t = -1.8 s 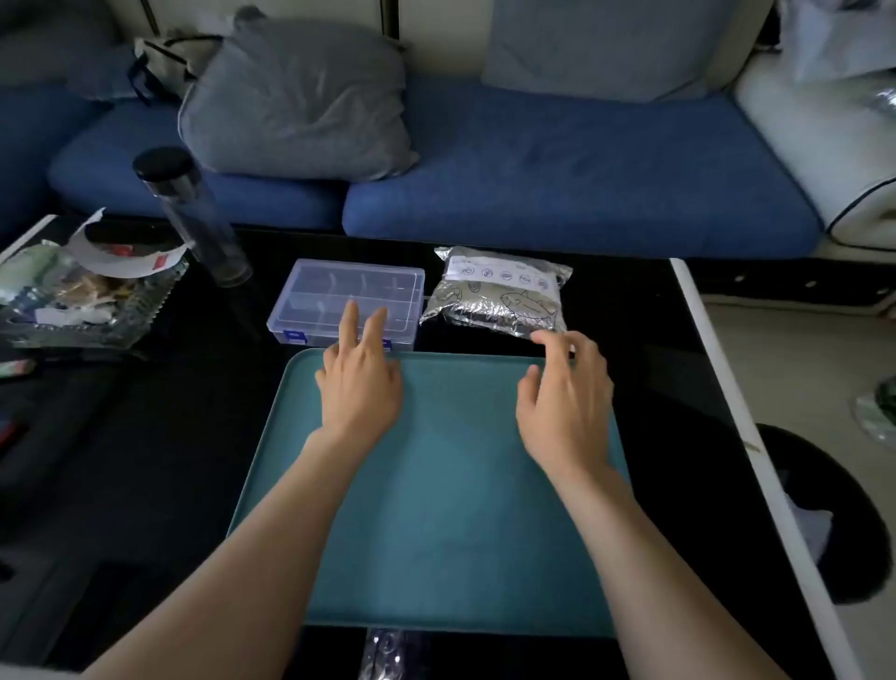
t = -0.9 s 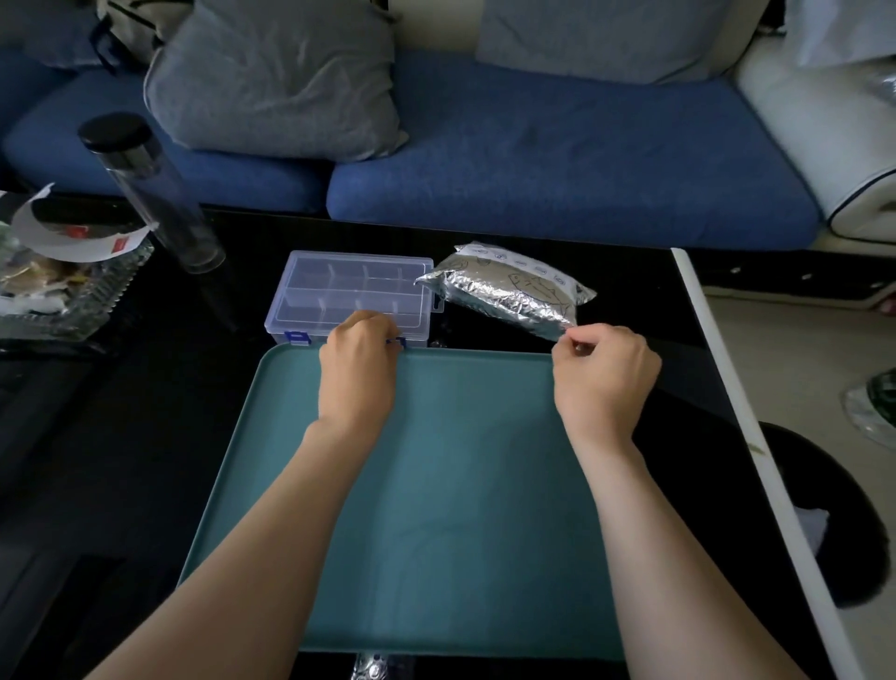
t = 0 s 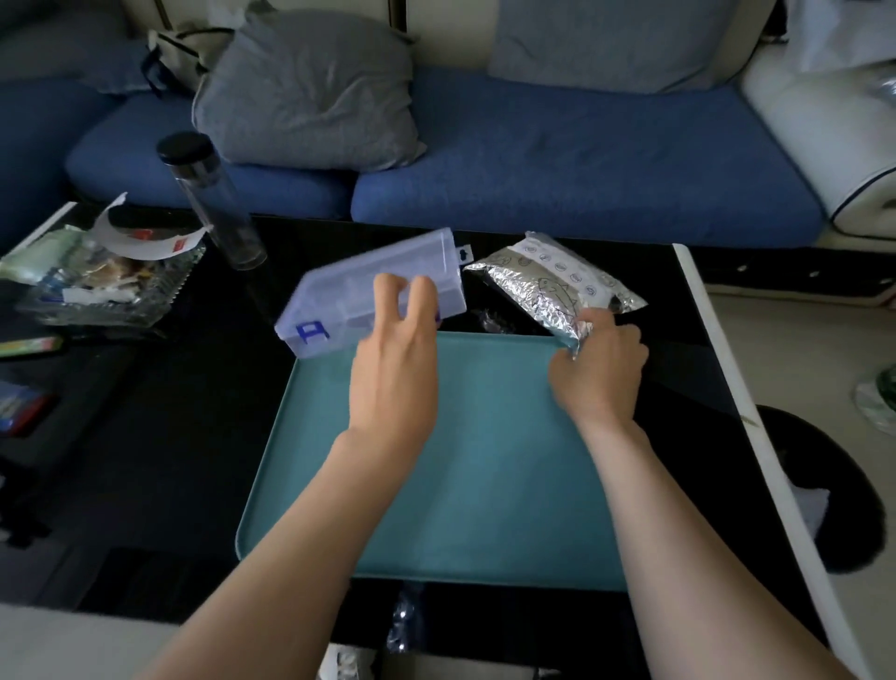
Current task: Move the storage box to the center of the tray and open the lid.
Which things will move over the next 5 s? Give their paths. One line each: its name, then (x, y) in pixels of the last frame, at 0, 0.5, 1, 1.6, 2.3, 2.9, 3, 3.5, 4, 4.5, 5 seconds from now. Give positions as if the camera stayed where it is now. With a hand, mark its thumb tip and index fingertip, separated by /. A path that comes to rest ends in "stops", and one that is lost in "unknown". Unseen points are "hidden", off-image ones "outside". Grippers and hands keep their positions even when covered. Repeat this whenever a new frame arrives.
clear plastic compartment box: (371, 292) (438, 426) (485, 434) (516, 441) (521, 501) (513, 452) (505, 445) (482, 434) (475, 434) (532, 437) (527, 518)
silver foil packaging bag: (554, 286) (558, 291) (558, 291) (558, 291) (558, 291) (558, 291) (558, 291) (556, 284) (573, 296) (663, 295) (544, 351)
left hand: (398, 351)/(423, 325) (506, 503)/(504, 478) (430, 464)/(428, 434) (443, 506)/(456, 405) (413, 409)/(421, 444) (419, 388)/(436, 385) (420, 396)/(422, 379) (395, 390)/(384, 361) (398, 379)/(379, 375) (476, 423)/(453, 371) (487, 352)/(509, 370)
right hand: (572, 354)/(580, 321) (514, 429)/(529, 393) (542, 467)/(562, 408) (575, 500)/(599, 433) (607, 486)/(622, 430) (614, 387)/(587, 357) (605, 377)/(587, 362) (573, 331)/(598, 317) (588, 338)/(586, 331) (653, 361)/(652, 337) (572, 444)/(572, 395)

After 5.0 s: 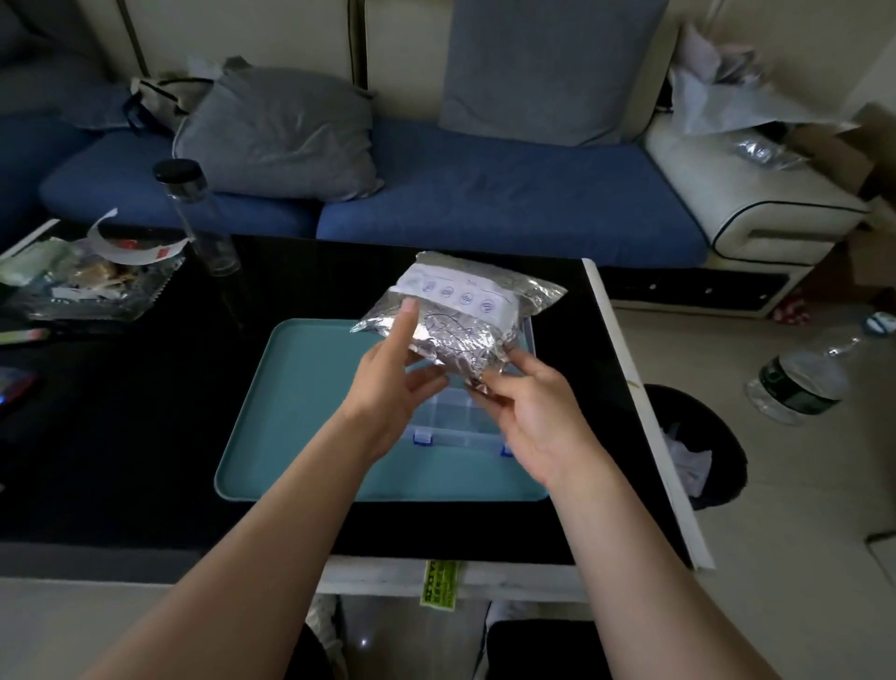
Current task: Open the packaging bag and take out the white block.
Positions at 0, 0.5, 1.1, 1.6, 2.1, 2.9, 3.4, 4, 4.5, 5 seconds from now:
silver foil packaging bag: (458, 308) (399, 331) (408, 354) (419, 329) (409, 315) (402, 322) (402, 319) (352, 334) (323, 340) (302, 369)
left hand: (414, 303)/(436, 326) (379, 343)/(395, 370) (316, 342)/(346, 344) (340, 289)/(355, 306) (381, 295)/(391, 279) (333, 286)/(335, 282) (319, 285)/(327, 280) (308, 287)/(289, 309) (330, 359)/(329, 344) (301, 411)/(307, 349)
right hand: (479, 373)/(479, 340) (402, 366)/(459, 331) (434, 349)/(462, 325) (449, 328)/(481, 298) (388, 278)/(375, 262) (473, 305)/(466, 294) (484, 340)/(493, 302) (406, 321)/(408, 334) (338, 400)/(334, 384) (365, 369)/(343, 368)

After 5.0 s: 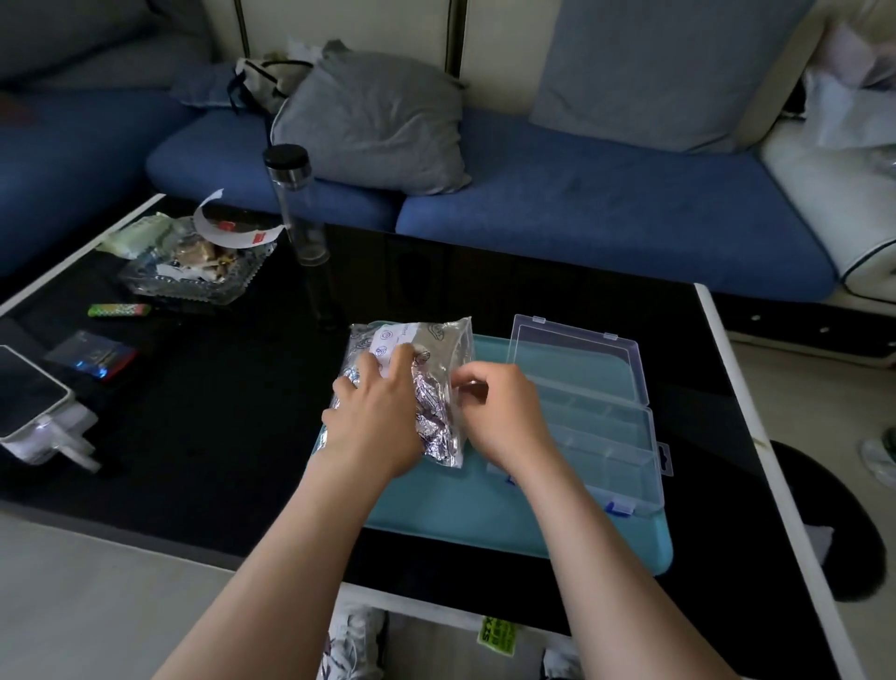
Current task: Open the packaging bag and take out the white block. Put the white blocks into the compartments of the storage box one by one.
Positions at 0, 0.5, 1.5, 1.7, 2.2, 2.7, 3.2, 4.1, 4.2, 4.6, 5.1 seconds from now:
stack of white square pads: hidden hidden (523, 348) (527, 361) (555, 368) (547, 369) (536, 375) (537, 375) (537, 379) (537, 378) (552, 353)
left hand: (395, 431)/(405, 363) (404, 442)/(416, 346) (511, 341)/(543, 355) (524, 359)/(554, 354) (538, 364)/(553, 365) (528, 373)/(558, 363) (533, 368)/(558, 370) (519, 350)/(543, 363) (520, 360)/(549, 371) (507, 378)/(547, 379) (524, 364)/(549, 346)
right hand: (468, 394)/(444, 390) (445, 388)/(443, 399) (548, 366)/(532, 378) (560, 356)/(561, 367) (599, 350)/(599, 350) (560, 361)/(562, 354) (543, 374)/(538, 344) (557, 363)/(547, 341) (557, 367)/(544, 346) (561, 364)/(557, 348) (582, 348)/(578, 331)

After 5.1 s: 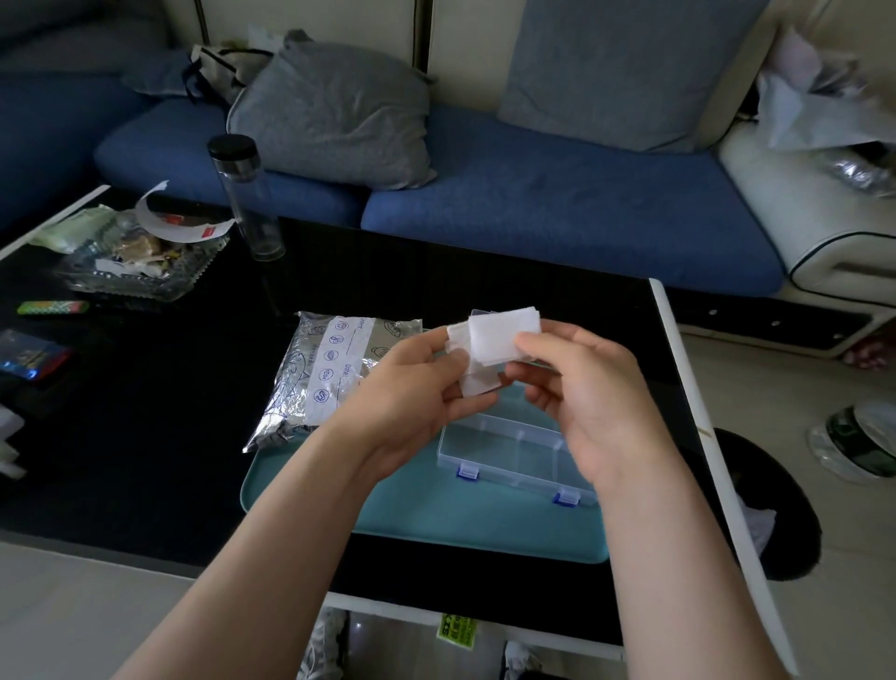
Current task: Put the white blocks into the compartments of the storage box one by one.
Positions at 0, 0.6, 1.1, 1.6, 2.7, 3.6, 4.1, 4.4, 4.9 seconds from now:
stack of white square pads: (491, 346) (492, 349) (485, 364) (483, 366) (505, 348) (477, 359) (458, 373) (421, 370) (366, 346)
left hand: (464, 357)/(489, 339) (473, 354)/(503, 344) (459, 366)/(498, 362) (458, 358)/(490, 360) (437, 352)/(458, 348) (465, 370)/(475, 363) (450, 377)/(468, 373) (415, 369)/(427, 377) (343, 352)/(349, 361)
right hand: (519, 341)/(517, 324) (513, 348)/(524, 311) (467, 381)/(469, 329) (462, 380)/(475, 329) (528, 333)/(508, 310) (471, 366)/(481, 316) (438, 407)/(449, 346) (420, 398)/(440, 353) (425, 400)/(393, 392)

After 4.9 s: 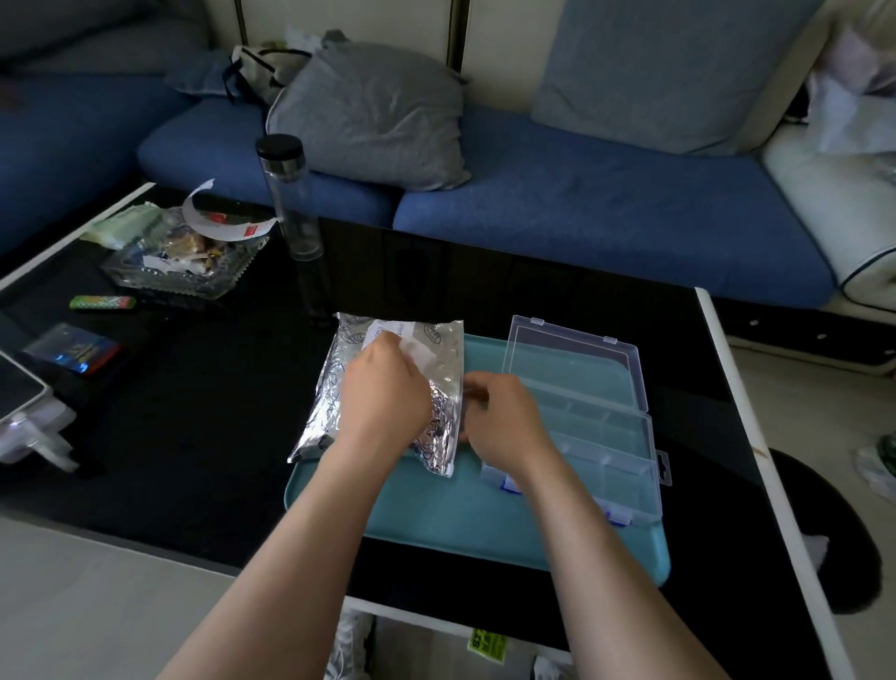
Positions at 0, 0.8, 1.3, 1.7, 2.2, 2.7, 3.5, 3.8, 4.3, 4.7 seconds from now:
stack of white square pads: (416, 353) (403, 360) (462, 356) (519, 374) (550, 385) (539, 381) (549, 376) (572, 398) (532, 414) (510, 425)
a few white square pads: hidden (461, 382) (532, 355) (564, 372) (560, 394) (548, 387) (549, 376) (572, 398) (532, 414) (510, 425)
left hand: (392, 359)/(398, 368) (380, 363)/(385, 374) (444, 352)/(446, 373) (501, 371)/(535, 369) (538, 375)/(557, 376) (512, 364)/(539, 367) (537, 380)/(526, 372) (516, 466)/(517, 464) (510, 461)/(505, 424) (502, 506)/(493, 435)
right hand: (470, 409)/(438, 400) (474, 388)/(477, 407) (567, 342)/(547, 328) (587, 355)/(572, 338) (564, 360)/(564, 349) (557, 365)/(555, 311) (551, 369)/(548, 357) (583, 386)/(573, 363) (538, 408)/(537, 388) (498, 417)/(527, 404)

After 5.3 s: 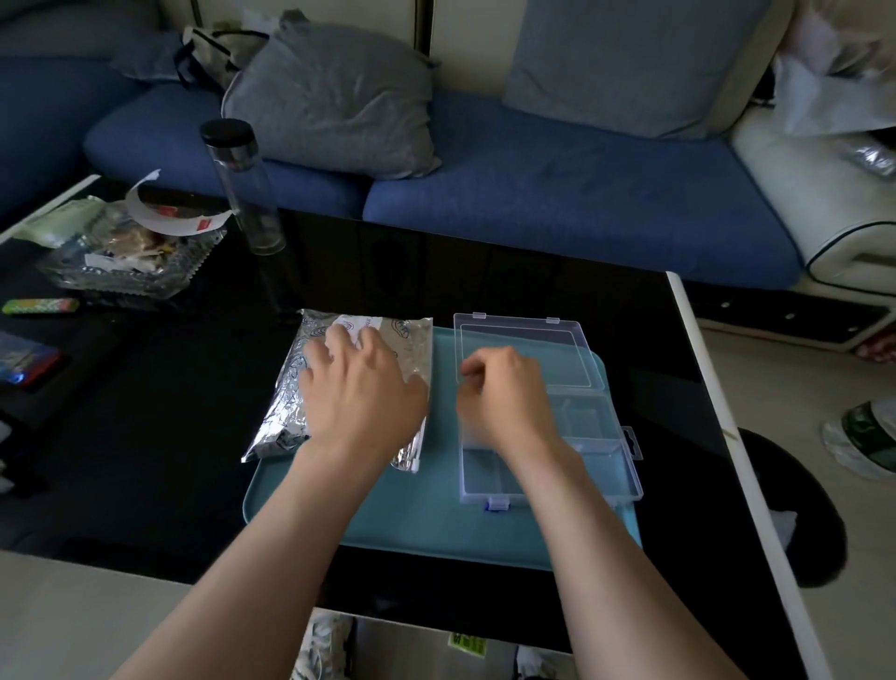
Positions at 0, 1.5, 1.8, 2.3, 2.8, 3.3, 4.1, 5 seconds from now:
stack of white square pads: hidden (397, 370) (427, 355) (478, 335) (500, 321) (508, 325) (506, 325) (494, 348)
left hand: (407, 376)/(372, 361) (348, 350)/(327, 345) (332, 352)/(317, 342) (430, 325)/(454, 316) (486, 335)/(498, 334) (480, 338)/(508, 332) (487, 319)/(512, 330) (444, 329)/(459, 344)
right hand: (481, 383)/(467, 374) (430, 364)/(418, 380) (450, 356)/(450, 346) (511, 337)/(498, 314) (552, 325)/(540, 303) (541, 317)/(550, 291) (482, 349)/(516, 275) (486, 378)/(500, 329)

